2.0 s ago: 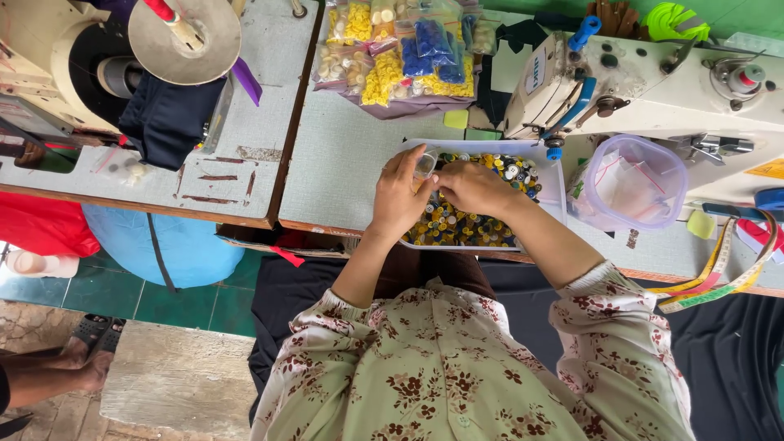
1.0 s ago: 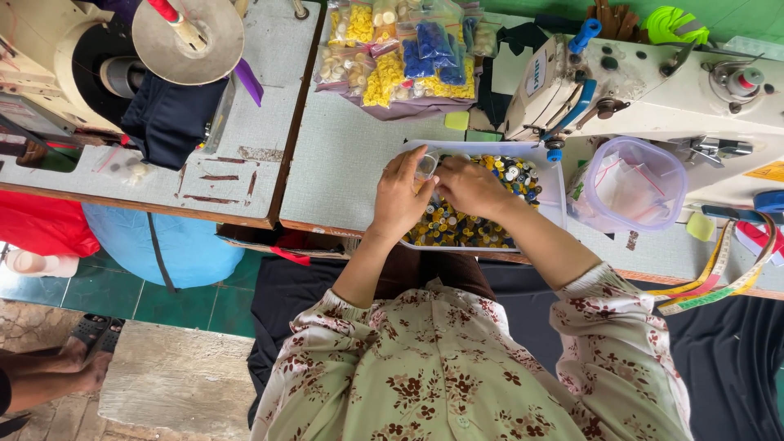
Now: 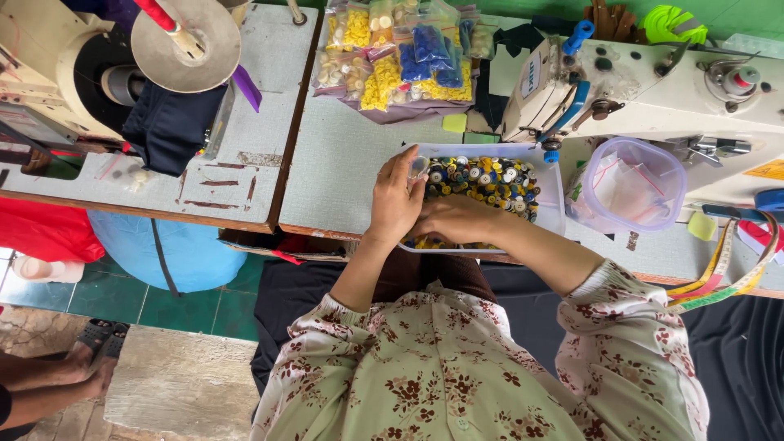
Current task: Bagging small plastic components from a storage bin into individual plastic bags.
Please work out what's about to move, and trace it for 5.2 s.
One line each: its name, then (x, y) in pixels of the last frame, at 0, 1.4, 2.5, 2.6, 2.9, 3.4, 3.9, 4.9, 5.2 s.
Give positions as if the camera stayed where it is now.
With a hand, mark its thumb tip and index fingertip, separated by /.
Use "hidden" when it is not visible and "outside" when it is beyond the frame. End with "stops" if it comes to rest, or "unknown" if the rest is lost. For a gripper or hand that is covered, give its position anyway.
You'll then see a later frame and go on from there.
right hand: (432, 238)/(416, 238) (473, 184)/(469, 184) (460, 202)/(452, 201) (457, 204)/(453, 200) (459, 202)/(455, 200) (454, 168)/(449, 167) (438, 172)/(427, 178) (486, 190)/(479, 192) (477, 196)/(471, 192)

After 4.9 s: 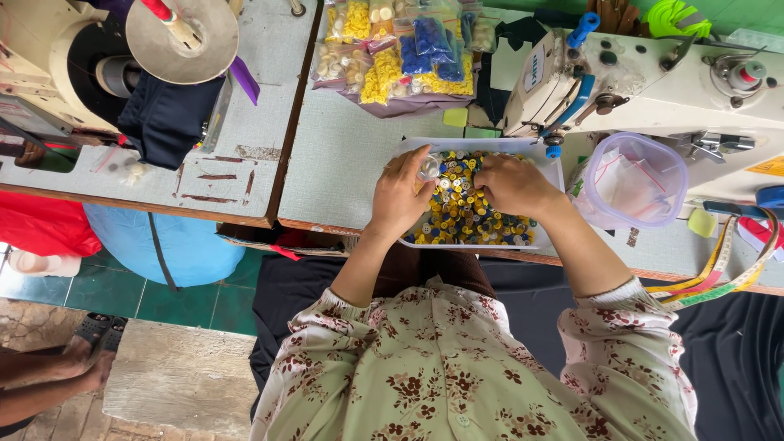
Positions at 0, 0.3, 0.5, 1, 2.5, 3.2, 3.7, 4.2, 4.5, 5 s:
right hand: (486, 186)/(479, 187) (478, 191)/(471, 187) (481, 192)/(474, 189) (476, 185)/(474, 188) (467, 166)/(462, 167) (448, 166)/(442, 166) (458, 170)/(454, 168) (456, 161)/(454, 161) (446, 162)/(440, 163) (422, 235)/(409, 226)

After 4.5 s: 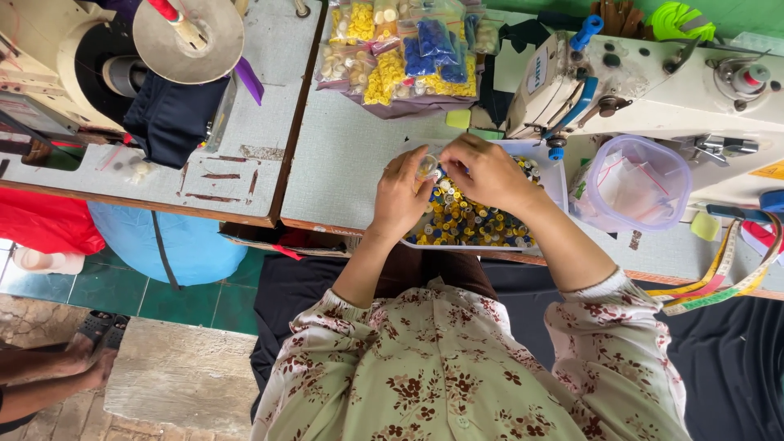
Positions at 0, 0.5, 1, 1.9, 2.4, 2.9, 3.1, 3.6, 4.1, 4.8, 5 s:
right hand: (450, 162)/(443, 164) (425, 236)/(411, 226) (449, 225)/(447, 232) (479, 178)/(475, 176) (465, 170)/(463, 170) (488, 177)/(482, 173) (475, 185)/(470, 173) (482, 177)/(476, 178) (451, 156)/(438, 151) (465, 193)/(456, 189) (465, 186)/(457, 186)

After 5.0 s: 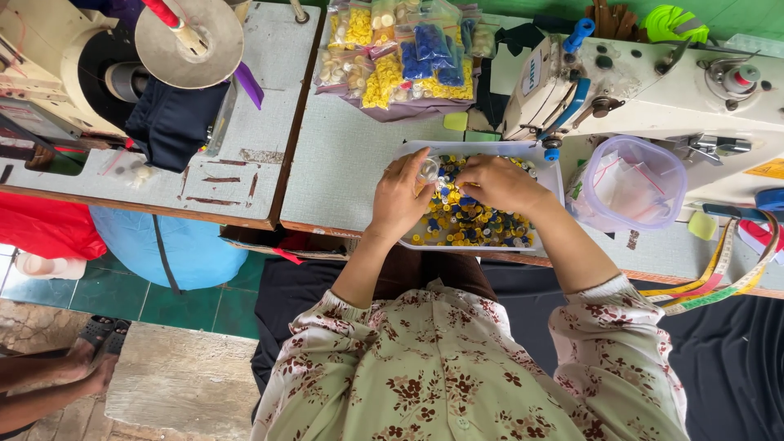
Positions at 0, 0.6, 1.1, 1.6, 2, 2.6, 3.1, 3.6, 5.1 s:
right hand: (464, 188)/(455, 188) (451, 166)/(445, 162) (438, 170)/(424, 163) (457, 196)/(453, 194) (463, 173)/(457, 172) (465, 176)/(457, 170) (454, 201)/(450, 196) (452, 196)/(447, 195) (443, 167)/(436, 169)

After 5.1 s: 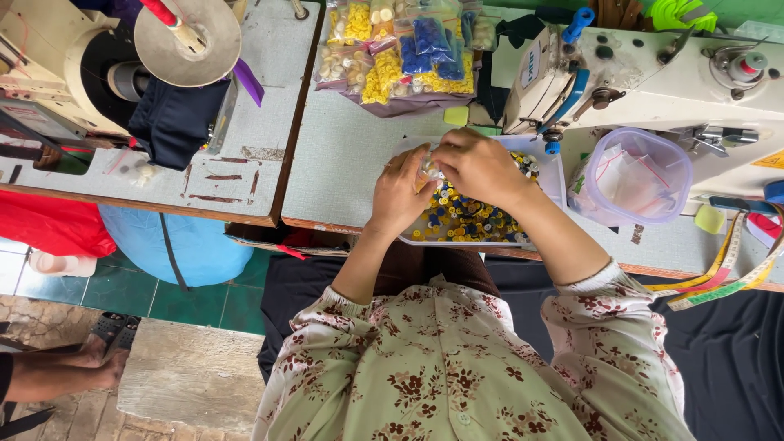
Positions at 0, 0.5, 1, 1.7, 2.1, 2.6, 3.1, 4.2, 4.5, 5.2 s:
right hand: (441, 162)/(434, 163) (441, 201)/(433, 197) (450, 189)/(441, 196) (445, 210)/(443, 193) (445, 206)/(441, 197) (448, 158)/(441, 159) (446, 202)/(440, 197) (451, 173)/(445, 151) (461, 163)/(451, 163) (439, 192)/(438, 187)

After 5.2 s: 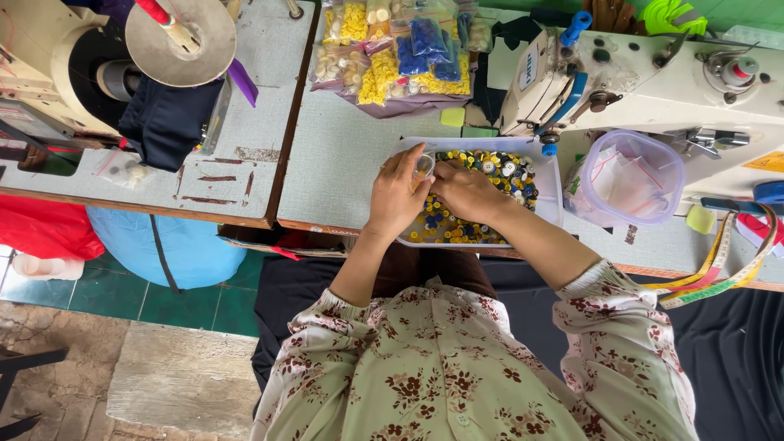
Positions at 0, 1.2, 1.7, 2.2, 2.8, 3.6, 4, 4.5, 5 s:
right hand: (435, 195)/(434, 189) (453, 180)/(451, 171) (451, 171)/(447, 167) (450, 169)/(445, 159) (437, 169)/(433, 168) (450, 183)/(433, 160) (496, 196)/(471, 197) (447, 192)/(440, 187) (452, 179)/(445, 181)

